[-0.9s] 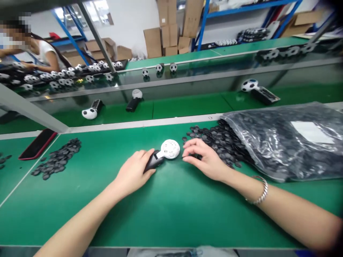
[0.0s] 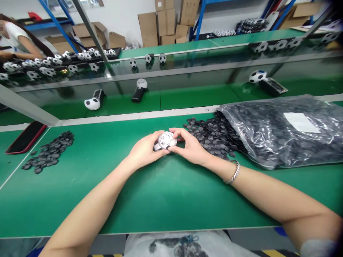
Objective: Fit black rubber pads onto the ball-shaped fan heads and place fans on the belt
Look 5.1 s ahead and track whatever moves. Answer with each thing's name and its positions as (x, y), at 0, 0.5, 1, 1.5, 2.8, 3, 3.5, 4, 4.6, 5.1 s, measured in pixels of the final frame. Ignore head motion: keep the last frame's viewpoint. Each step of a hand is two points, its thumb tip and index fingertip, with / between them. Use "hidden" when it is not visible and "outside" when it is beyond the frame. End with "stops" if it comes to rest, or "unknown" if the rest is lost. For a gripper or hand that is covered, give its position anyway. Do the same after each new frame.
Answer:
ball-shaped fan with black handle: (162, 142) (153, 146) (155, 143) (154, 144) (160, 143) (164, 143) (147, 134) (157, 138) (160, 139) (162, 139)
left hand: (168, 151)/(166, 133) (156, 150)/(165, 135) (149, 147)/(167, 137) (170, 162)/(167, 135) (168, 164)/(170, 143) (161, 164)/(171, 147) (148, 150)/(151, 132) (160, 157)/(161, 137) (165, 159)/(166, 140) (165, 159)/(165, 140)
right hand: (169, 148)/(172, 140) (182, 133)/(182, 132) (184, 136)/(179, 135) (168, 156)/(169, 156) (181, 136)/(180, 135) (180, 137)/(180, 137) (165, 147)/(163, 144) (172, 148)/(171, 148) (165, 155)/(168, 149) (181, 131)/(179, 130)

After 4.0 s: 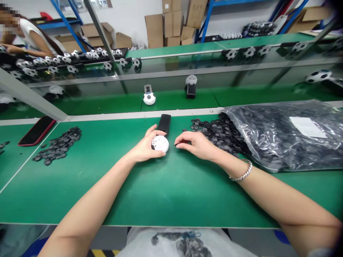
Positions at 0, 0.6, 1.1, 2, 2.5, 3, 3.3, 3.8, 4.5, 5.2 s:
ball-shaped fan with black handle: (162, 136) (166, 138) (167, 138) (171, 140) (171, 140) (171, 140) (172, 139) (157, 97) (178, 91) (178, 91)
ball-shaped fan with black handle: (53, 94) (53, 94) (53, 94) (53, 94) (53, 94) (53, 94) (53, 94) (53, 94) (53, 94) (99, 81)
left hand: (164, 155)/(165, 136) (169, 157)/(170, 139) (169, 157)/(169, 139) (162, 156)/(167, 139) (164, 156)/(167, 139) (169, 155)/(167, 139) (166, 153)/(168, 140) (155, 107)/(149, 101) (137, 102)/(127, 96) (105, 97)/(99, 97)
right hand: (176, 147)/(175, 147) (169, 153)/(172, 148) (185, 131)/(183, 130) (172, 151)/(171, 151) (171, 151)/(170, 152) (168, 150)/(170, 150) (166, 150)/(171, 149) (189, 136)/(191, 129) (191, 132)/(188, 131) (186, 133)/(183, 135)

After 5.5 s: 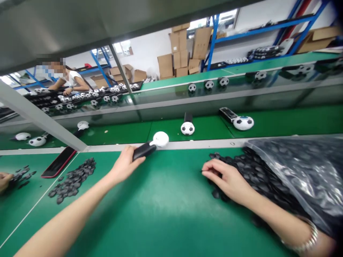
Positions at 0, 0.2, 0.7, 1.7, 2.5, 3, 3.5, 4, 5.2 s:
ball-shaped fan with black handle: (151, 146) (168, 182) (186, 206) (183, 203) (181, 194) (181, 194) (187, 202) (184, 195) (185, 193)
small black rubber pad: hidden (199, 174) (191, 196) (183, 196) (177, 192) (176, 192) (175, 192) (177, 196) hidden
left hand: (143, 157)/(140, 151) (153, 195)/(150, 182) (186, 196)/(188, 168) (174, 191)/(192, 175) (186, 206)/(189, 172) (194, 206)/(189, 175) (192, 205)/(190, 178) (190, 210)/(193, 180) (185, 208)/(193, 182)
right hand: (205, 172)/(203, 174) (203, 176)/(201, 176) (195, 195)/(196, 196) (213, 168)/(212, 170) (203, 180)/(200, 180) (192, 200)/(194, 190) (190, 201)/(190, 184) (206, 164)/(203, 162) (197, 195)/(196, 194)

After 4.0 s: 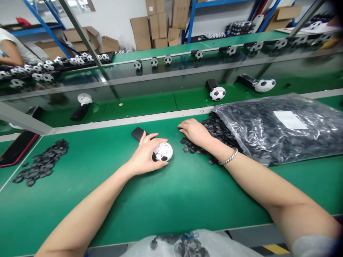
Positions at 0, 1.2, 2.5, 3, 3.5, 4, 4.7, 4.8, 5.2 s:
ball-shaped fan with black handle: (155, 146) (157, 143) (158, 142) (158, 140) (161, 139) (164, 142) (165, 143) (164, 142) (162, 142)
left hand: (165, 164)/(167, 142) (161, 164)/(167, 144) (167, 158)/(169, 147) (166, 159)/(160, 138) (160, 156)/(160, 139) (158, 160)/(161, 141) (161, 158)/(163, 143) stops
right hand: (179, 130)/(177, 129) (170, 151)/(169, 150) (165, 150)/(168, 148) (184, 137)/(183, 136) (178, 134)/(176, 133) (166, 149)/(163, 152) (162, 152)/(163, 154) (162, 153)/(164, 153) (161, 151)/(163, 150)

